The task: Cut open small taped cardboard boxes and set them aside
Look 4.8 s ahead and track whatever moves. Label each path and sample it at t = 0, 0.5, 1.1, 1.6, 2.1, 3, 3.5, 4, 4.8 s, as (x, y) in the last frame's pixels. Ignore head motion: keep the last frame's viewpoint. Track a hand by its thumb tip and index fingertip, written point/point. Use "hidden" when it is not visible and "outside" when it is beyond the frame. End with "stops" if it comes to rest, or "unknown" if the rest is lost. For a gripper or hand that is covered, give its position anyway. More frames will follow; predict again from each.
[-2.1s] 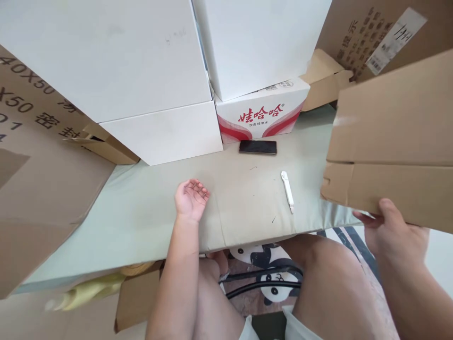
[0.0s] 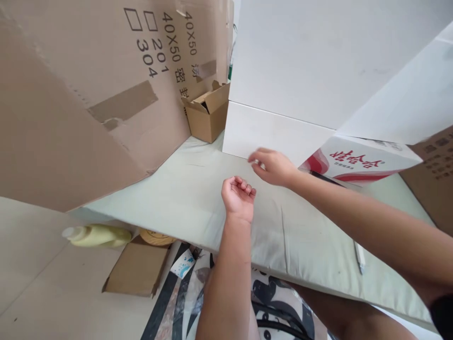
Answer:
small taped cardboard box: (207, 113) (209, 114) (299, 234) (348, 226) (362, 231) (373, 228) (369, 224) (347, 220) (340, 226)
left hand: (235, 178)/(238, 183) (211, 176)/(214, 181) (226, 184)/(232, 185) (312, 194)/(298, 189) (313, 188)/(291, 190) (332, 208)/(328, 205) (348, 218)/(321, 201) (335, 208)/(312, 200) (318, 192)/(300, 189)
right hand: (255, 165)/(249, 164) (199, 126)/(198, 122) (368, 244)/(361, 252) (414, 236)/(419, 236) (434, 258)/(423, 253) (400, 246)/(415, 228) (417, 239)/(398, 227) (361, 230)/(385, 209) (369, 238)/(361, 232)

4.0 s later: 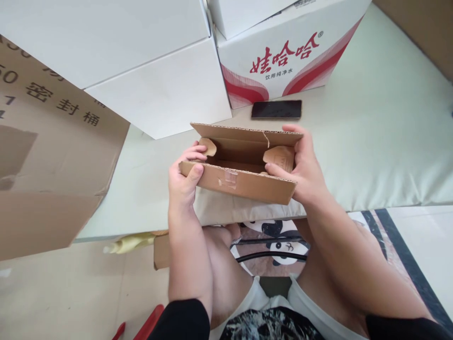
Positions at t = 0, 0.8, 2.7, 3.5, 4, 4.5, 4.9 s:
small taped cardboard box: (242, 164) (240, 172) (258, 140) (251, 149) (258, 151) (266, 149) (262, 149)
white utility knife: (312, 149) (312, 149) (312, 149) (310, 160) (355, 128) (350, 175) (319, 175)
left hand: (202, 165)/(203, 160) (200, 150)/(198, 152) (228, 150)/(237, 160) (246, 174)/(248, 163) (257, 189)/(259, 165) (276, 190)/(279, 171) (276, 190)/(279, 172)
right hand: (266, 165)/(281, 128) (267, 173)/(261, 169) (281, 149)/(282, 116) (311, 141)/(307, 136) (337, 134)/(340, 124) (299, 148)/(293, 135) (306, 156)/(284, 156)

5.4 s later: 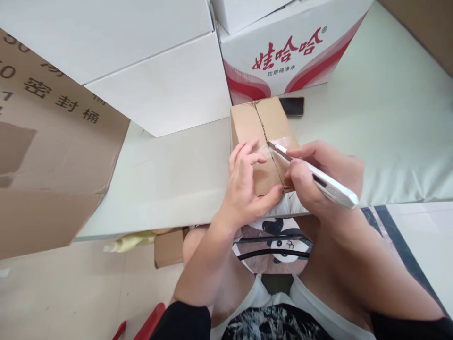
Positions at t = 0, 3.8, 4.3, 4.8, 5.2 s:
small taped cardboard box: (263, 144) (248, 145) (242, 155) (248, 154) (256, 147)
right hand: (293, 162)/(286, 162) (317, 132)/(294, 129) (280, 161)/(288, 132) (318, 138)/(321, 124) (254, 178)/(250, 165)

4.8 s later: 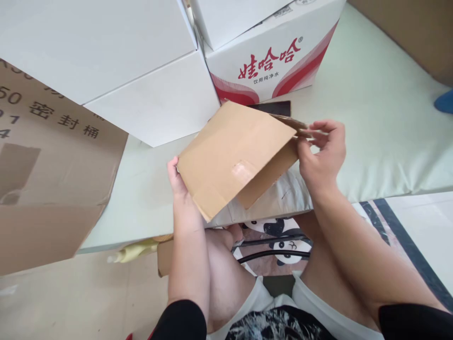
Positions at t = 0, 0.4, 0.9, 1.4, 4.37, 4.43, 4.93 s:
small taped cardboard box: (237, 159) (244, 151) (232, 163) (236, 174) outside outside (348, 62)
left hand: (177, 154)/(192, 153) (185, 153)/(198, 146) (174, 158)/(193, 153) (174, 163)/(185, 149) (212, 169)/(215, 165) (212, 168)/(215, 165) (207, 167)/(205, 177)
right hand: (301, 139)/(303, 126) (245, 181)/(241, 168) (234, 203)/(229, 205) (287, 144)/(292, 130) (407, 70)/(415, 48) unknown

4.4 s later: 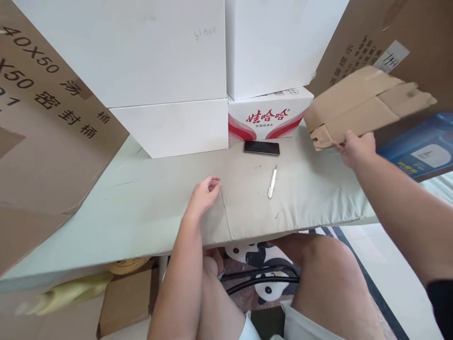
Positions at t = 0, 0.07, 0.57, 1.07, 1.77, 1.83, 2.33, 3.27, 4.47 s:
small taped cardboard box: (365, 106) (358, 109) (315, 127) stops
small cardboard box with torn patch: hidden hidden hidden hidden hidden (41, 133) (41, 133) (91, 129) (157, 152)
left hand: (219, 185)/(221, 182) (220, 184)/(221, 182) (217, 182)/(215, 191) (184, 181)/(187, 185) (191, 181)/(192, 177) (194, 179)/(195, 175) (184, 166)/(184, 168) (127, 188)/(130, 191) (176, 166)/(176, 162)

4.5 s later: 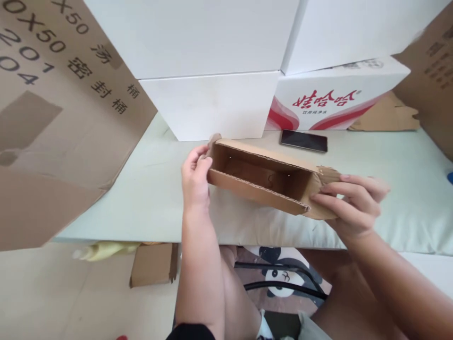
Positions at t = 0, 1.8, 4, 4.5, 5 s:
small cardboard box with torn patch: hidden (351, 179) outside (439, 168) (444, 176)
left hand: (212, 156)/(210, 150) (257, 164)/(258, 166) (266, 165)/(268, 171) (263, 169)/(249, 156) (282, 172)/(269, 153)

